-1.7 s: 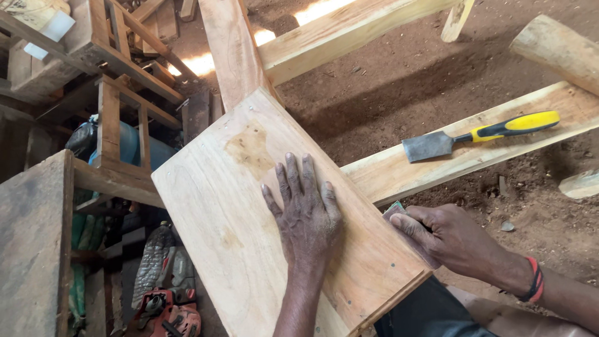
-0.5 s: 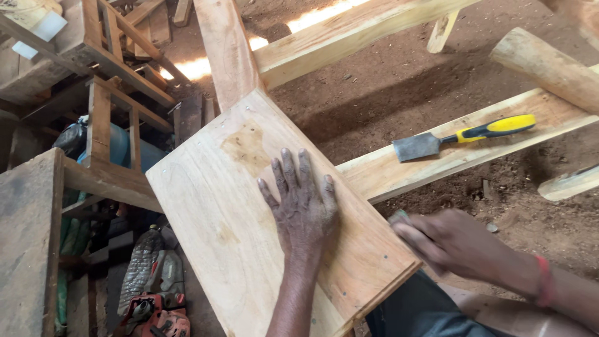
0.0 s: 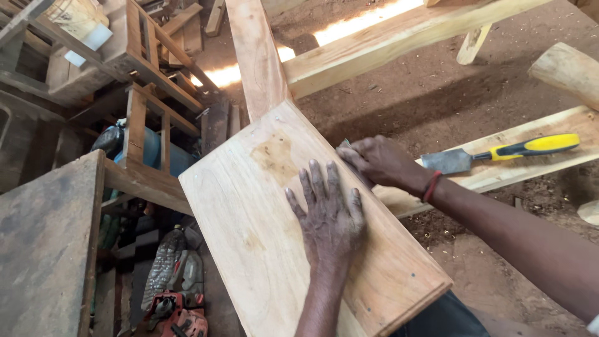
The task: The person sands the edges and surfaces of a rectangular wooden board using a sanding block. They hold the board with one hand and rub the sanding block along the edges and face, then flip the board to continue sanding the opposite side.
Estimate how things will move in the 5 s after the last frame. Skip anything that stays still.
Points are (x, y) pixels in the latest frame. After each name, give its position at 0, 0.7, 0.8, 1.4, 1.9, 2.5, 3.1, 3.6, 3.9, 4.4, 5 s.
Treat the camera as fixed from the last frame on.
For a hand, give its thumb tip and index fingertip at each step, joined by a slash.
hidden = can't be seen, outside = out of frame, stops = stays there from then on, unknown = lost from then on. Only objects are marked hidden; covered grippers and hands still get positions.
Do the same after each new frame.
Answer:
dark reddish sanding block: (349, 155) (351, 158) (339, 148) (352, 159) (397, 208) (415, 226) (361, 168) (398, 210) (357, 165) (355, 163) (483, 275)
right hand: (349, 158)/(343, 155) (350, 168)/(342, 157) (340, 156)/(335, 152) (353, 168)/(350, 164) (402, 219)/(389, 201) (423, 240)/(413, 215) (376, 185)/(351, 163) (411, 228)/(381, 195) (374, 183)/(353, 158) (369, 176)/(347, 157) (524, 285)/(479, 255)

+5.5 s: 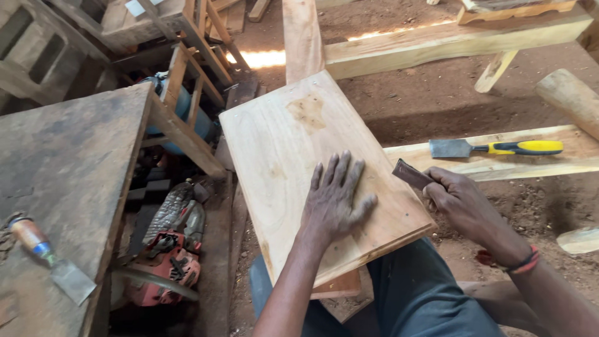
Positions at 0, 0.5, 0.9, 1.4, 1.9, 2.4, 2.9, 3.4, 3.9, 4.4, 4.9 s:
rectangular wooden board: (320, 176) (315, 169) (319, 172) (315, 167) (313, 165) (313, 167) (319, 171) (313, 179) (339, 165) (275, 187) (242, 197)
dark reddish sanding block: (413, 177) (410, 175) (411, 180) (412, 181) (412, 181) (414, 183) (413, 184) (412, 189) (454, 175) (393, 120) (354, 115)
left hand: (375, 199)/(358, 161) (377, 262)/(356, 188) (377, 265)/(354, 190) (377, 267)/(354, 191) (379, 267)/(354, 190) (374, 237)/(354, 182) (294, 177)/(256, 156) (248, 157)/(253, 159) (261, 153)/(261, 153) (179, 227)/(176, 226) (164, 245)/(163, 245)
right hand: (428, 186)/(421, 192) (425, 190)/(425, 197) (406, 193)/(418, 190) (401, 193)/(417, 191) (401, 194)/(416, 191) (403, 194)/(418, 193) (402, 197)/(419, 200) (408, 194)/(427, 211) (409, 180)/(414, 188) (382, 139)/(382, 145) (336, 136)/(345, 133)

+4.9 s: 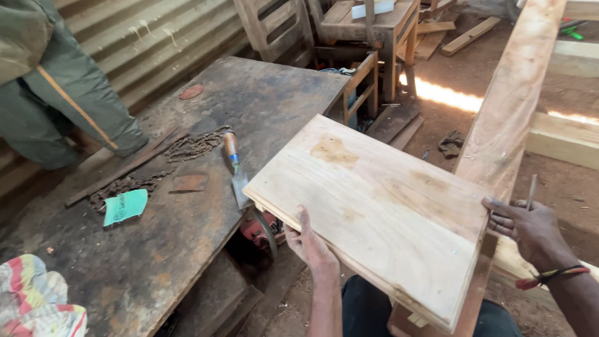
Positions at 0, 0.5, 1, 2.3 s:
rectangular wooden board: (370, 206) (367, 204) (361, 200) (366, 184)
dark reddish sanding block: (532, 194) (524, 180) (506, 240) (528, 247)
left hand: (302, 209)/(295, 207) (305, 213)/(293, 213) (302, 210)/(297, 206) (429, 211)/(415, 179)
right hand: (494, 202)/(506, 205) (497, 191)/(498, 199) (478, 244)/(475, 255) (513, 251)/(511, 255)

